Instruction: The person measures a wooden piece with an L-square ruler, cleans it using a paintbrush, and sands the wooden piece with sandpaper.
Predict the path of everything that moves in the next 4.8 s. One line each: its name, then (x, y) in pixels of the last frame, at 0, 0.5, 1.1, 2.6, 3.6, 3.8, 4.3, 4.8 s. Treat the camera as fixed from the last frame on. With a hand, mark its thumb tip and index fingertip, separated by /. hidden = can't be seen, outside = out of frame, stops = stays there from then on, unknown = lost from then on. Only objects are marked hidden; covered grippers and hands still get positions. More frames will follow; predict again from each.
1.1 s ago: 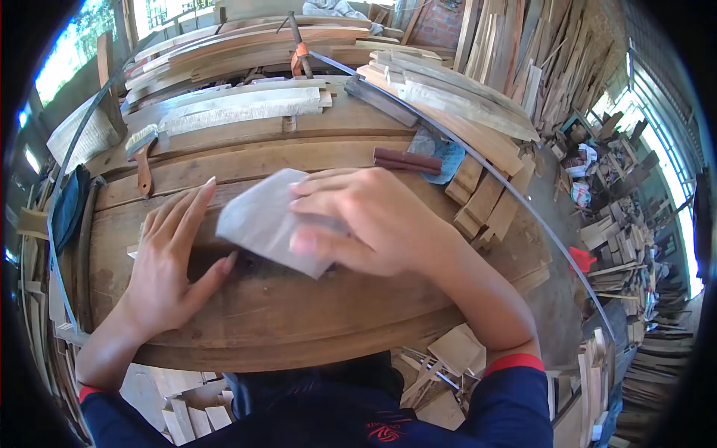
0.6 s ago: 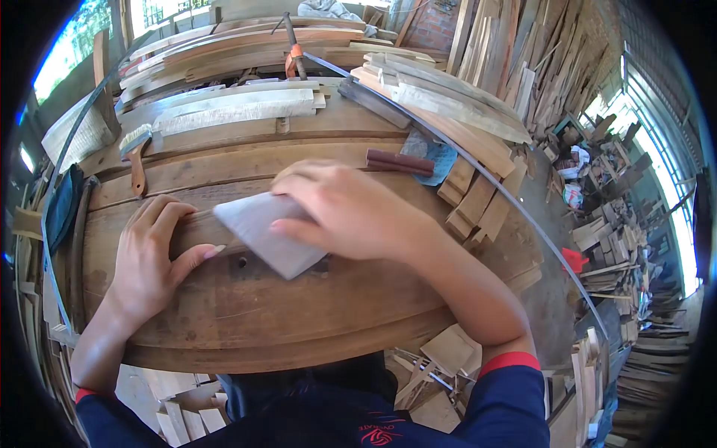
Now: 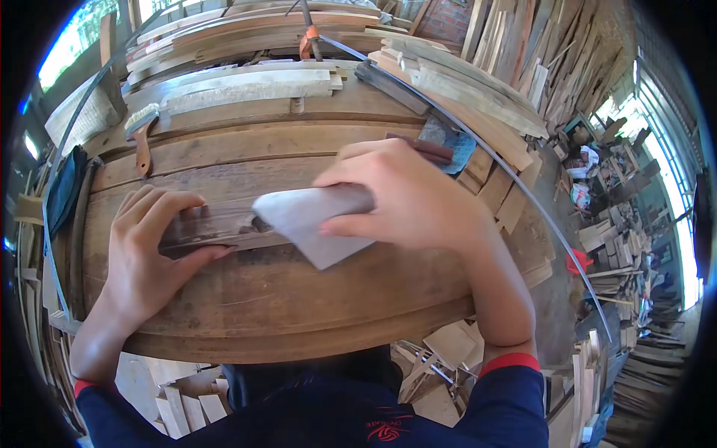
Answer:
folded gray-white sandpaper: (316, 222) (307, 217) (262, 233) (218, 232) (233, 218) (198, 234) (210, 227) (181, 233)
short brown wooden piece: (255, 222) (249, 220) (226, 228) (226, 228) (233, 213) (247, 215) (236, 214) (229, 213)
left hand: (210, 251)/(191, 205) (213, 251)/(197, 200) (223, 275)/(210, 176) (195, 282)/(195, 230) (208, 255)/(214, 207) (171, 262)/(167, 216) (217, 267)/(197, 204) (187, 284)/(164, 225)
right hand: (326, 229)/(320, 186) (311, 227)/(305, 182) (282, 245)/(271, 188) (346, 312)/(337, 181) (309, 217)/(318, 173) (317, 222)/(325, 178) (301, 230)/(298, 175) (296, 232)/(301, 182)

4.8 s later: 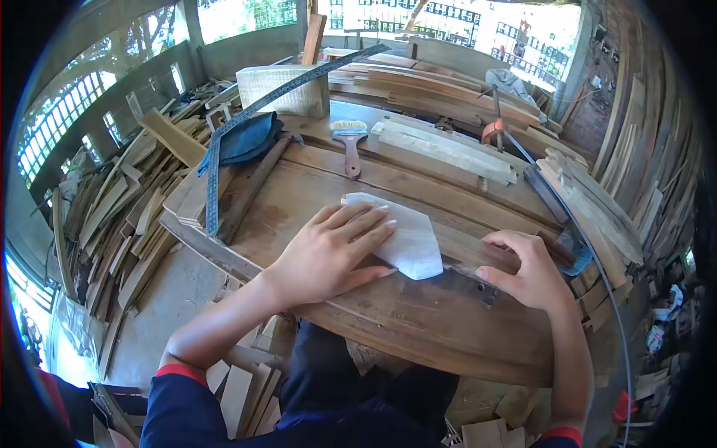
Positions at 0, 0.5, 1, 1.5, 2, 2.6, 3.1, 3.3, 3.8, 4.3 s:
folded gray-white sandpaper: (401, 236) (401, 236) (401, 237) (403, 237) (413, 204) (462, 263) (494, 259) (487, 261) (475, 258) (511, 270)
left hand: (381, 273)/(390, 224) (379, 274)/(390, 223) (379, 277)/(391, 224) (382, 265)/(397, 224) (387, 230)/(395, 197) (453, 264)/(457, 231) (430, 265)/(434, 222) stops
right hand: (479, 274)/(488, 243) (478, 273)/(488, 243) (478, 273)/(488, 243) (476, 280)/(488, 244) (479, 277)/(488, 240) (474, 288)/(478, 246) (501, 280)/(504, 247) (490, 281)/(493, 246) (483, 278)/(487, 240) (509, 288)/(511, 253)

